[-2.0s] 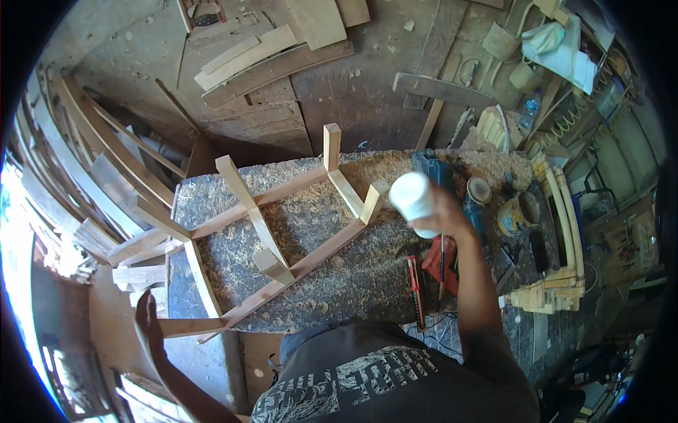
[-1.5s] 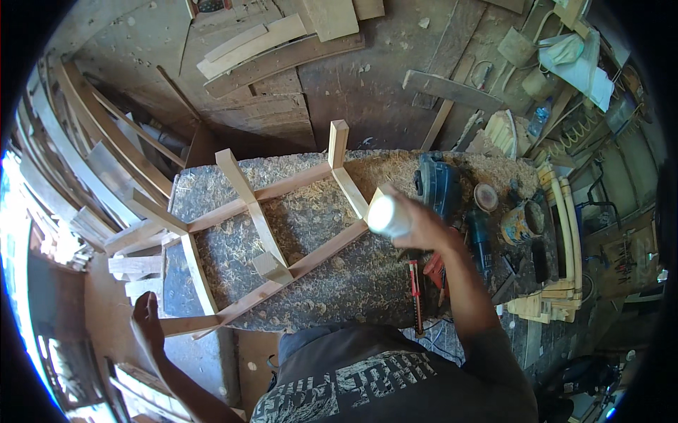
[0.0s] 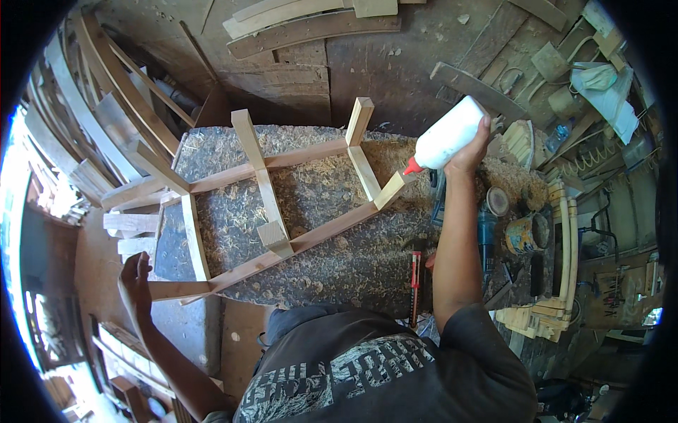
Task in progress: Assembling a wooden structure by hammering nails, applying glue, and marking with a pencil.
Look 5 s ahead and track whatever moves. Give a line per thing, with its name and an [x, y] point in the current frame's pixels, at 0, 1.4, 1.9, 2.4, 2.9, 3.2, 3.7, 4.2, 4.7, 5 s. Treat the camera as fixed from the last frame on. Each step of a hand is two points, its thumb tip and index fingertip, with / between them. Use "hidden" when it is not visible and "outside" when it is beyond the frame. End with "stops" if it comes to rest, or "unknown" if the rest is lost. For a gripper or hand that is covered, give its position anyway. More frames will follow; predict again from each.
white glue bottle with red nozzle: [448, 134] [392, 55] [392, 62] [325, 116] [295, 163] [304, 160] [263, 45] [254, 55] [257, 61] [186, 66]
left hand: [142, 256]/[144, 257] [132, 256]/[136, 261] [133, 254]/[138, 260] [142, 242]/[142, 252] [143, 242]/[144, 253] [143, 240]/[145, 251] [146, 246]/[146, 252] [146, 249]/[144, 252] [146, 248]/[147, 253] [104, 267]/[138, 248]
right hand: [488, 118]/[468, 108] [415, 29]/[407, 31] [412, 36]/[405, 36] [403, 68]/[319, 54] [355, 117]/[295, 108] [364, 123]/[305, 111] outside/[268, 2] [269, 16]/[255, 22] [270, 18]/[261, 21] [187, 6]/[168, 16]

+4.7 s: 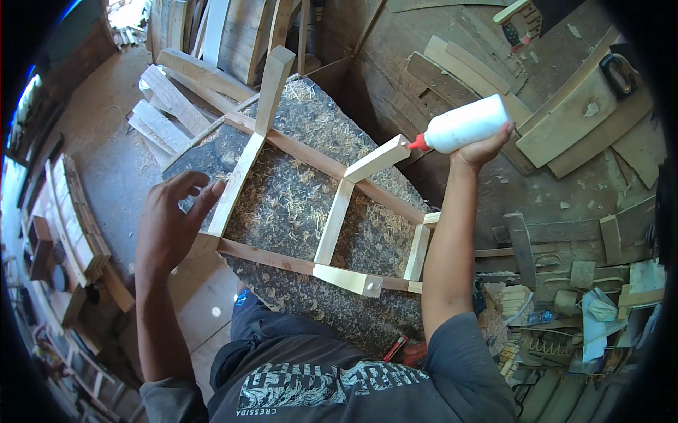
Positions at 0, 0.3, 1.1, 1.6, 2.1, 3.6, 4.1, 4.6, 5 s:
white glue bottle with red nozzle: [464, 126] [486, 115] [189, 183] [209, 199] outside [587, 347] [452, 382] [456, 362] [456, 362]
left hand: [220, 187]/[206, 184] [145, 167]/[210, 177] [177, 171]/[231, 182] [171, 172]/[233, 196] [167, 191]/[229, 231] [157, 164]/[195, 198] [152, 172]/[166, 157] [185, 282]/[179, 278] [136, 321]/[139, 323]
right hand: [515, 124]/[495, 102] [580, 143]/[527, 62] [413, 215]/[127, 102] [428, 258]/[170, 83] outside [590, 342]/[606, 306] [460, 361]/[472, 367] [483, 338]/[489, 337] [320, 288]/[319, 256]

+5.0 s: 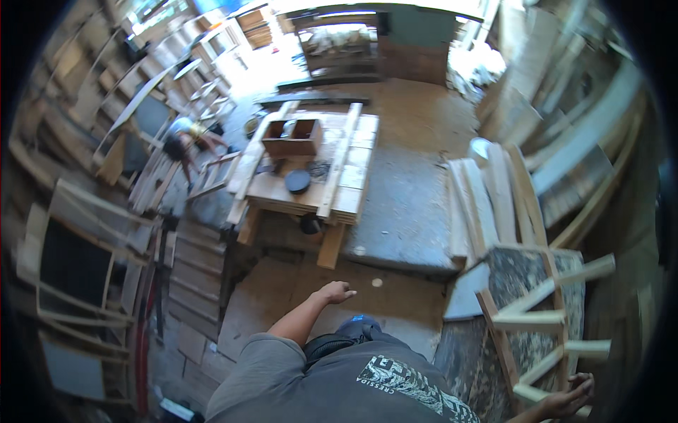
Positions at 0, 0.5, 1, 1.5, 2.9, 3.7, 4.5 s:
flat ladder-shaped wooden frame: [215, 174] [215, 174] [215, 174] [215, 172] [190, 136] outside outside
left hand: [356, 293]/[348, 294] [296, 284]/[293, 290] [245, 238]/[243, 244] [228, 189]/[231, 186] [117, 53]/[140, 56] [461, 234]/[475, 243] [489, 372]/[503, 354]
right hand: [589, 382]/[590, 372] [438, 249]/[440, 250] [405, 234]/[408, 236] [354, 261]/[356, 267] [300, 229]/[311, 226] unknown

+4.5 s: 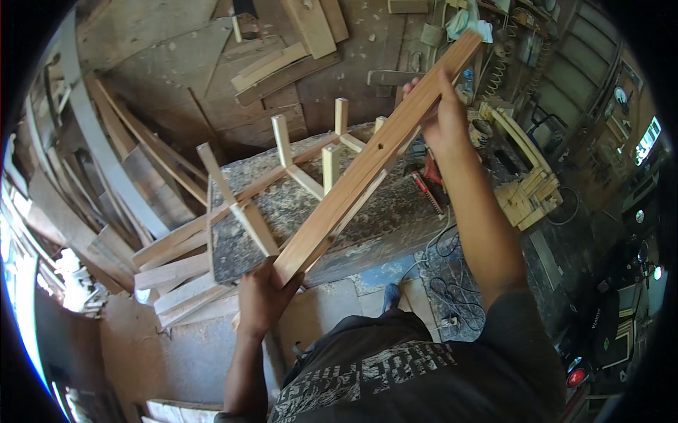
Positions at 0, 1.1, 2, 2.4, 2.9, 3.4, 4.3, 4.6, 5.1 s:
flat ladder-shaped wooden frame: [366, 174] [366, 187] [373, 175] [372, 175] [372, 175] [355, 182] [330, 190] stops
green pencil: hidden [445, 175] [411, 112] [411, 112] [410, 111] [407, 106] [329, 167] stops
left hand: [302, 277]/[282, 271] [312, 236]/[285, 224] [322, 226]/[297, 215] [323, 222]/[297, 212] [322, 222]/[296, 211] [292, 241]/[260, 228] [295, 240]/[263, 237] stops
right hand: [445, 69]/[427, 76] [445, 187]/[448, 187] [401, 134]/[395, 136] [399, 132]/[394, 135] [399, 131]/[393, 134] [391, 123]/[388, 123] [308, 203]/[311, 198] stops

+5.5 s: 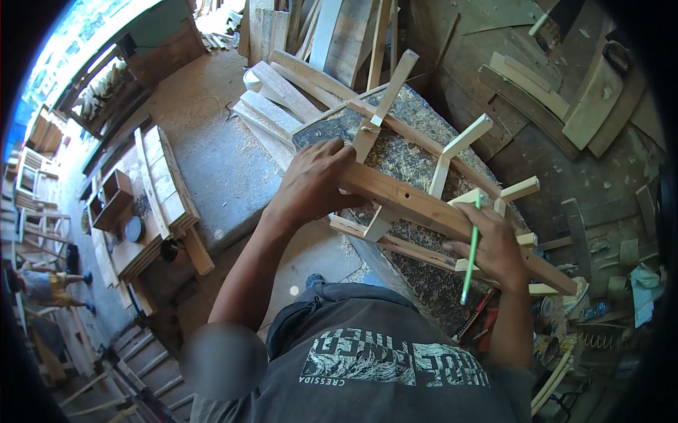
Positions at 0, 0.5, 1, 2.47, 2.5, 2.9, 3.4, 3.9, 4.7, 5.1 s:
flat ladder-shaped wooden frame: [434, 220] [506, 231] [515, 179] [452, 234] [452, 234] [453, 234] [420, 218] [386, 199] [378, 197] [379, 197]
green pencil: [471, 250] [649, 283] [565, 309] [564, 275] [564, 275] [564, 277] [572, 275] [459, 194] [452, 197] [452, 200]
left hand: [363, 203]/[352, 158] [260, 145]/[285, 120] [417, 186]/[392, 148] [411, 220]/[399, 199] [411, 220]/[398, 199] [410, 222]/[401, 197] [355, 195]/[359, 159] [338, 181]/[333, 155] stops
right hand: [458, 232]/[465, 202] [651, 205]/[631, 171] [580, 286]/[579, 275] [531, 266]/[532, 263] [531, 266]/[532, 263] [532, 267]/[533, 264] [540, 266]/[539, 267] [413, 196]/[416, 194] [407, 194]/[411, 195] [407, 195]/[410, 194]

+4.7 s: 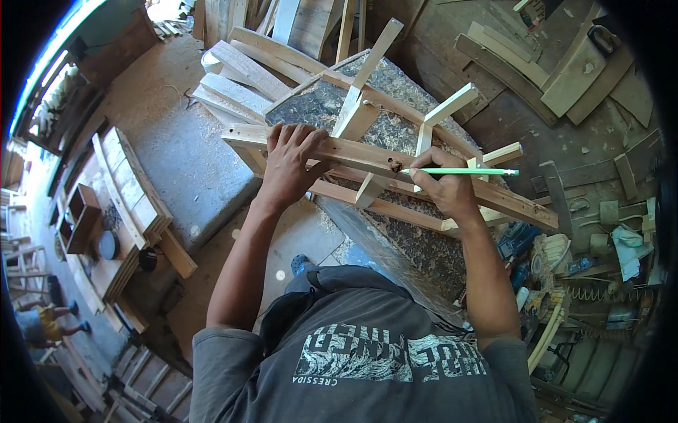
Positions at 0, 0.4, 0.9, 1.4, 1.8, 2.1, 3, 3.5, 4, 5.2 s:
flat ladder-shaped wooden frame: [378, 174] [378, 174] [385, 173] [465, 98] [609, 101] [506, 38] [547, 96] [518, 113] [495, 115] [482, 121]
green pencil: [461, 171] [460, 174] [424, 191] [602, 216] [589, 193] [607, 233] [573, 211] [530, 209] [518, 208] [522, 211]
left hand: [330, 163]/[327, 133] [333, 162]/[325, 133] [326, 160]/[321, 130] [209, 137]/[247, 117] outside/[435, 311] [341, 371]/[307, 183] [505, 153]/[509, 121] [478, 151]/[478, 121] [456, 154]/[452, 125] [438, 158]/[434, 132]
right hand: [415, 170]/[417, 170] [414, 171]/[416, 170] [413, 180]/[421, 151] [601, 163]/[575, 126] [601, 155]/[581, 118] [622, 201]/[614, 174] [583, 189]/[577, 175] [533, 192]/[533, 187] [521, 195]/[517, 197] [523, 196]/[521, 200]

